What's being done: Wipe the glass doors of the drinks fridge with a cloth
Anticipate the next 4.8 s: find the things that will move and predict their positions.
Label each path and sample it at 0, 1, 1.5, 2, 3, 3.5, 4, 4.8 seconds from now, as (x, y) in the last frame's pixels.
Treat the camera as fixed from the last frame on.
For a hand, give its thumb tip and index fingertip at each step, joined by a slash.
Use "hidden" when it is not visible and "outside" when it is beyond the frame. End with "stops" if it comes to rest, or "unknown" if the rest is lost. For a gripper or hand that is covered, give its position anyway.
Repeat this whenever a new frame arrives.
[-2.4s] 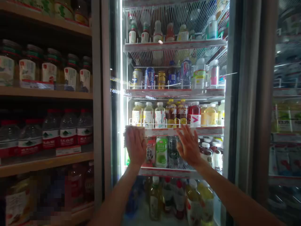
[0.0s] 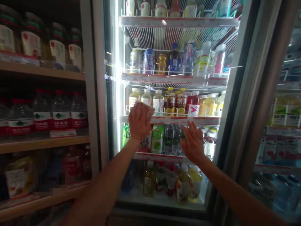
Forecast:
crumpled beige cloth: (144, 112) (152, 144) (137, 133) (144, 137) (220, 142) (216, 150) (207, 156) (148, 155)
left hand: (155, 125)/(155, 114) (150, 150)/(154, 141) (141, 143)/(140, 133) unknown
right hand: (180, 139)/(181, 126) (168, 149)/(163, 138) (172, 150)/(169, 137) (141, 155)/(133, 145) (200, 145)/(203, 135) (199, 152)/(202, 142) (193, 161)/(196, 150) (146, 171)/(138, 162)

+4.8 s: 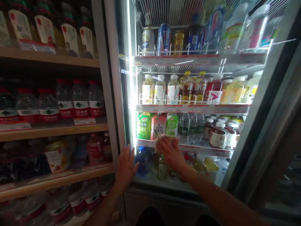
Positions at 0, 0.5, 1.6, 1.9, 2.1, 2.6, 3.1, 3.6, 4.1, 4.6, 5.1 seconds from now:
crumpled beige cloth: (164, 144) (142, 149) (209, 139) (229, 153) (233, 163) (224, 167) (208, 134) (205, 123) (209, 141) (249, 116) (213, 99)
left hand: (137, 161)/(136, 149) (127, 164)/(126, 152) (181, 167)/(183, 154) (184, 170)/(188, 158) (186, 170)/(190, 158) (179, 167)/(181, 155) (164, 154)/(164, 142) (164, 148)/(164, 137) (160, 140)/(158, 128) (157, 132)/(154, 119) (155, 131)/(152, 119)
right hand: (162, 158)/(155, 150) (142, 165)/(135, 158) (200, 158)/(196, 149) (217, 161)/(217, 149) (224, 166)/(229, 155) (216, 167)/(215, 155) (198, 151)/(194, 141) (198, 138)/(194, 127) (205, 141)/(198, 131) (231, 127)/(238, 114) (198, 120)/(197, 107)

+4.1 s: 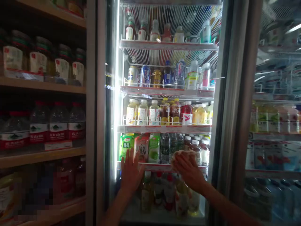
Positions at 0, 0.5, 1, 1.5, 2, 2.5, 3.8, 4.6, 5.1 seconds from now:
crumpled beige cloth: (183, 158) (209, 134) (182, 121) (141, 142) (119, 109) (144, 82) (172, 115) (184, 131) (208, 128)
left hand: (141, 160)/(138, 148) (138, 152)/(134, 139) (136, 151)/(133, 139) (119, 148)/(118, 137) (105, 137)/(102, 125) (118, 112)/(113, 101) (153, 118)/(147, 105) (153, 130)/(146, 115) (151, 141)/(146, 127)
right hand: (181, 157)/(174, 148) (200, 144)/(201, 132) (173, 139)/(171, 127) (145, 146)/(135, 139) (121, 125)/(111, 119) (135, 94)/(131, 84) (177, 119)/(174, 109) (181, 136)/(178, 126) (189, 138)/(190, 127)

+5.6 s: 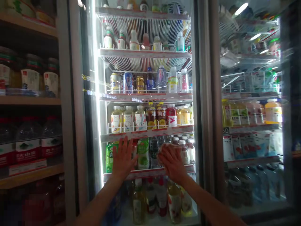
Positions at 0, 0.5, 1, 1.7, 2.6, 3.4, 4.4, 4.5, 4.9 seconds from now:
crumpled beige cloth: (168, 152) (196, 147) (173, 159) (153, 142) (105, 153) (120, 141) (157, 144) (161, 151) (188, 156)
left hand: (138, 153)/(132, 139) (139, 160)/(134, 146) (138, 168)/(134, 154) (132, 174)/(133, 160) (89, 164)/(85, 151) (96, 159)/(93, 147) (136, 159)/(134, 146) (140, 162)/(139, 149) (148, 169)/(148, 156)
right hand: (172, 155)/(167, 145) (182, 158)/(181, 148) (174, 167)/(170, 157) (152, 155)/(145, 146) (107, 154)/(94, 150) (122, 149)/(111, 144) (156, 151)/(149, 142) (159, 153)/(152, 144) (182, 157)/(180, 146)

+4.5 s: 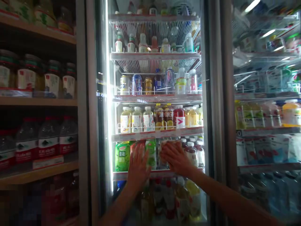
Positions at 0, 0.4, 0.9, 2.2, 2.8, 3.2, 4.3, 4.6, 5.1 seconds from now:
crumpled beige cloth: (169, 151) (196, 157) (197, 155) (137, 183) (114, 180) (130, 174) (190, 159) (203, 174) (204, 158)
left hand: (148, 160)/(147, 148) (156, 168)/(155, 155) (160, 183)/(160, 168) (115, 197)/(118, 179) (96, 209)/(101, 189) (104, 208)/(108, 189) (164, 202)/(165, 185) (169, 203)/(171, 186) (165, 191)/(166, 175)
right hand: (167, 152)/(160, 144) (190, 157)/(188, 146) (191, 169)/(191, 158) (139, 192)/(130, 185) (114, 207)/(106, 200) (130, 194)/(121, 188) (186, 180)/(183, 168) (197, 180)/(199, 168) (197, 171)/(200, 160)

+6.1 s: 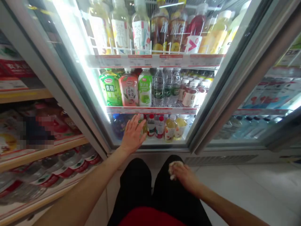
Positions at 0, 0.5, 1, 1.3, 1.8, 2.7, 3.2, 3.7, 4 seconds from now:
crumpled beige cloth: (174, 169) (193, 111) (166, 125) (155, 97) (169, 76) (172, 84) (179, 91) (164, 82) (117, 73)
left hand: (145, 133)/(145, 122) (148, 124)/(150, 113) (143, 129)/(148, 121) (159, 115)/(158, 101) (176, 90)/(175, 83) (172, 92)/(175, 87) (175, 100)/(181, 95) (160, 94)/(165, 83) (134, 86)/(125, 70)
right hand: (178, 165)/(174, 166) (186, 120)/(184, 114) (168, 122)/(161, 120) (162, 113)/(154, 110) (195, 90)/(207, 72) (198, 91)/(209, 75) (195, 91)/(207, 74) (193, 91)/(209, 74) (185, 93)/(200, 75)

